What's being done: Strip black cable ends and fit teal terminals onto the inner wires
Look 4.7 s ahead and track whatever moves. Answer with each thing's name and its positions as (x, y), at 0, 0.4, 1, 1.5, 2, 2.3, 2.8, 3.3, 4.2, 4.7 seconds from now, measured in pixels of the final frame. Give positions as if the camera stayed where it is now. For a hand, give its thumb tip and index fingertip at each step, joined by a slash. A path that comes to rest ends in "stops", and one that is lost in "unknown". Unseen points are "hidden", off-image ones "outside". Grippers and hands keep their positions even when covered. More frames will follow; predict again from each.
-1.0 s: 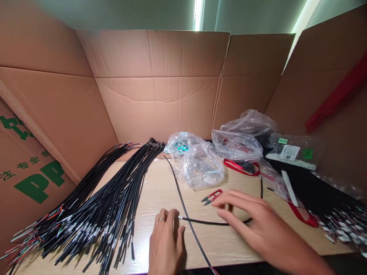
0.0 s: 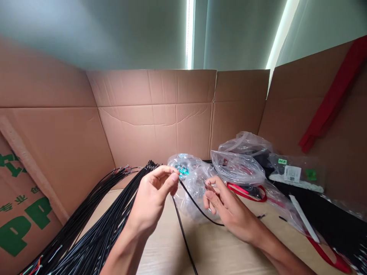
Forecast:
black cable with stripped end: (213, 222) (203, 207) (200, 187) (200, 186) (201, 185) (199, 188) (197, 190) (206, 184) (200, 190) (201, 189)
red thread snips: (209, 187) (211, 146) (209, 161) (215, 162) (217, 162) (210, 170) (216, 169) (219, 166) (215, 179) (218, 172)
left hand: (181, 173)/(180, 178) (184, 146)/(189, 146) (193, 155)/(197, 167) (187, 151)/(189, 166) (187, 151)/(190, 166) (186, 149)/(189, 161) (189, 151)/(188, 150) (198, 153)/(200, 163) (193, 151)/(194, 164) (193, 155)/(198, 156)
right hand: (207, 189)/(206, 193) (200, 142)/(194, 155) (188, 151)/(188, 156) (190, 149)/(190, 156) (191, 147)/(191, 153) (190, 150)/(189, 154) (191, 149)/(190, 150) (192, 146)/(190, 151) (192, 153)/(189, 154) (192, 152)/(192, 150)

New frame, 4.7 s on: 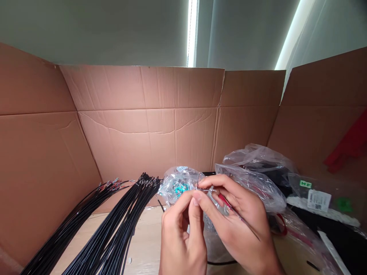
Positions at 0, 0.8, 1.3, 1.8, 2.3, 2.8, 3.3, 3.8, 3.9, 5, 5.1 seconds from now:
black cable with stripped end: (217, 264) (214, 269) (210, 264) (215, 260) (217, 259) (220, 263) (224, 259) (225, 253) (224, 253) (228, 256) (227, 260)
red thread snips: (232, 209) (232, 219) (226, 215) (230, 210) (235, 208) (225, 203) (232, 200) (231, 204) (230, 210) (234, 201) (239, 200)
left hand: (202, 200)/(209, 195) (198, 198)/(203, 206) (184, 193)/(194, 219) (184, 196)/(197, 229) (186, 196)/(189, 228) (196, 197)/(209, 224) (198, 197)/(200, 225) (198, 195)/(201, 196) (197, 194)/(199, 198) (196, 196)/(199, 202) (197, 194)/(198, 201)
right hand: (200, 194)/(200, 191) (203, 200)/(197, 201) (194, 204)/(190, 200) (198, 197)/(196, 206) (201, 196)/(195, 191) (194, 200)/(201, 214) (199, 196)/(206, 215) (201, 195)/(202, 204) (201, 197)/(200, 206) (209, 188)/(205, 195) (208, 198)/(204, 191)

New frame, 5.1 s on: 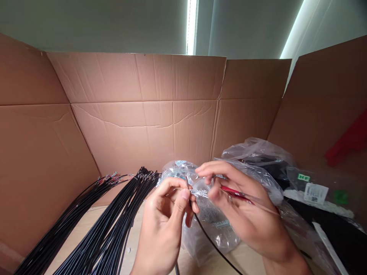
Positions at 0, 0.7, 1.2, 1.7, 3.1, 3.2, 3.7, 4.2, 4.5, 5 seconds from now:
black cable with stripped end: (221, 254) (224, 246) (194, 245) outside (278, 268) (279, 269) (242, 240) outside outside outside
red thread snips: (236, 194) (220, 209) (211, 193) (252, 216) (240, 210) (239, 211) (233, 226) (231, 222) (235, 225) (236, 221)
left hand: (192, 188)/(194, 195) (188, 190)/(187, 186) (186, 190)/(186, 193) (219, 200)/(217, 211) (224, 215)/(220, 220) (223, 216)/(219, 221) (214, 214)/(211, 218) (217, 214)/(215, 218) (228, 220)/(222, 222) (226, 220)/(225, 226)
right hand: (204, 192)/(200, 185) (192, 191)/(191, 198) (187, 191)/(191, 200) (220, 206)/(217, 206) (221, 211)/(229, 224) (222, 211)/(226, 221) (238, 227)/(231, 231) (229, 225)/(227, 232) (230, 225)/(227, 228) (231, 222)/(229, 222)

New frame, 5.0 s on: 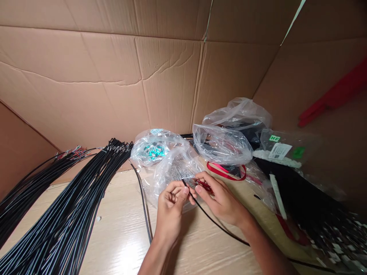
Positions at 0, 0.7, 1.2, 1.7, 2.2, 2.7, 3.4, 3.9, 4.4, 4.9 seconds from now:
black cable with stripped end: (229, 234) (217, 245) (215, 247) (216, 250) (217, 252) (217, 254) (217, 251) stops
red thread snips: (202, 185) (195, 179) (196, 180) (197, 181) stops
left hand: (191, 186)/(190, 190) (195, 190)/(192, 196) (194, 191)/(189, 194) (196, 196)/(190, 194) stops
right hand: (197, 186)/(195, 186) (193, 183)/(190, 179) (191, 182)/(190, 181) (192, 183)/(193, 184) (191, 184)/(193, 185) (192, 184)/(194, 185) (193, 183)/(198, 192) (192, 183)/(201, 191) stops

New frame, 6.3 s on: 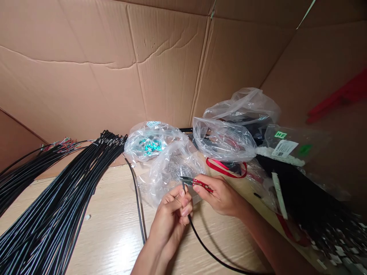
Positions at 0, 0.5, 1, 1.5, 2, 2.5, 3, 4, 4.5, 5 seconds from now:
red thread snips: (198, 183) (199, 181) (198, 183) (203, 181) (200, 184) (200, 184) (201, 183) (205, 181) (207, 170) (208, 186)
left hand: (194, 195)/(184, 199) (188, 185)/(188, 196) (187, 185)/(192, 202) (187, 183)/(192, 193) (187, 184)/(194, 191) (187, 184)/(193, 192) (188, 184)/(192, 191) (189, 185)/(191, 195) (195, 190)/(192, 201) (189, 195)/(190, 209)
right hand: (194, 186)/(202, 193) (196, 184)/(202, 193) (194, 187)/(200, 193) (200, 185)/(205, 191) (197, 188)/(200, 193) (197, 188)/(201, 194) (198, 188)/(200, 191) (200, 184)/(208, 193) (209, 170)/(205, 182) (205, 191)/(212, 197)

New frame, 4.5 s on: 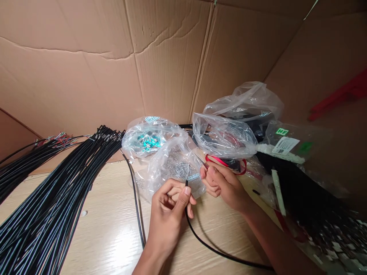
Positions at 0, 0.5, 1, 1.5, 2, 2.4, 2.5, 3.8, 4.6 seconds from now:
black cable with stripped end: (218, 251) (217, 254) (217, 254) (218, 255) (217, 253) (217, 254) (217, 254) (215, 255) (223, 261)
red thread snips: (206, 167) (208, 183) (203, 184) (206, 181) (202, 183) (206, 181) (204, 182) (208, 160) (220, 169)
left hand: (194, 187)/(190, 197) (187, 192)/(188, 205) (187, 195)/(190, 201) (186, 194)/(189, 201) (187, 191)/(189, 197) (186, 190)/(188, 198) (187, 190)/(188, 198) (187, 182)/(190, 193) (199, 192)/(197, 188)
right hand: (208, 166)/(204, 179) (204, 188)/(211, 193) (199, 187)/(211, 195) (202, 185)/(212, 192) (198, 187)/(208, 194) (200, 185)/(209, 194) (200, 187)/(207, 193) (210, 162)/(200, 169) (202, 175)/(204, 183)

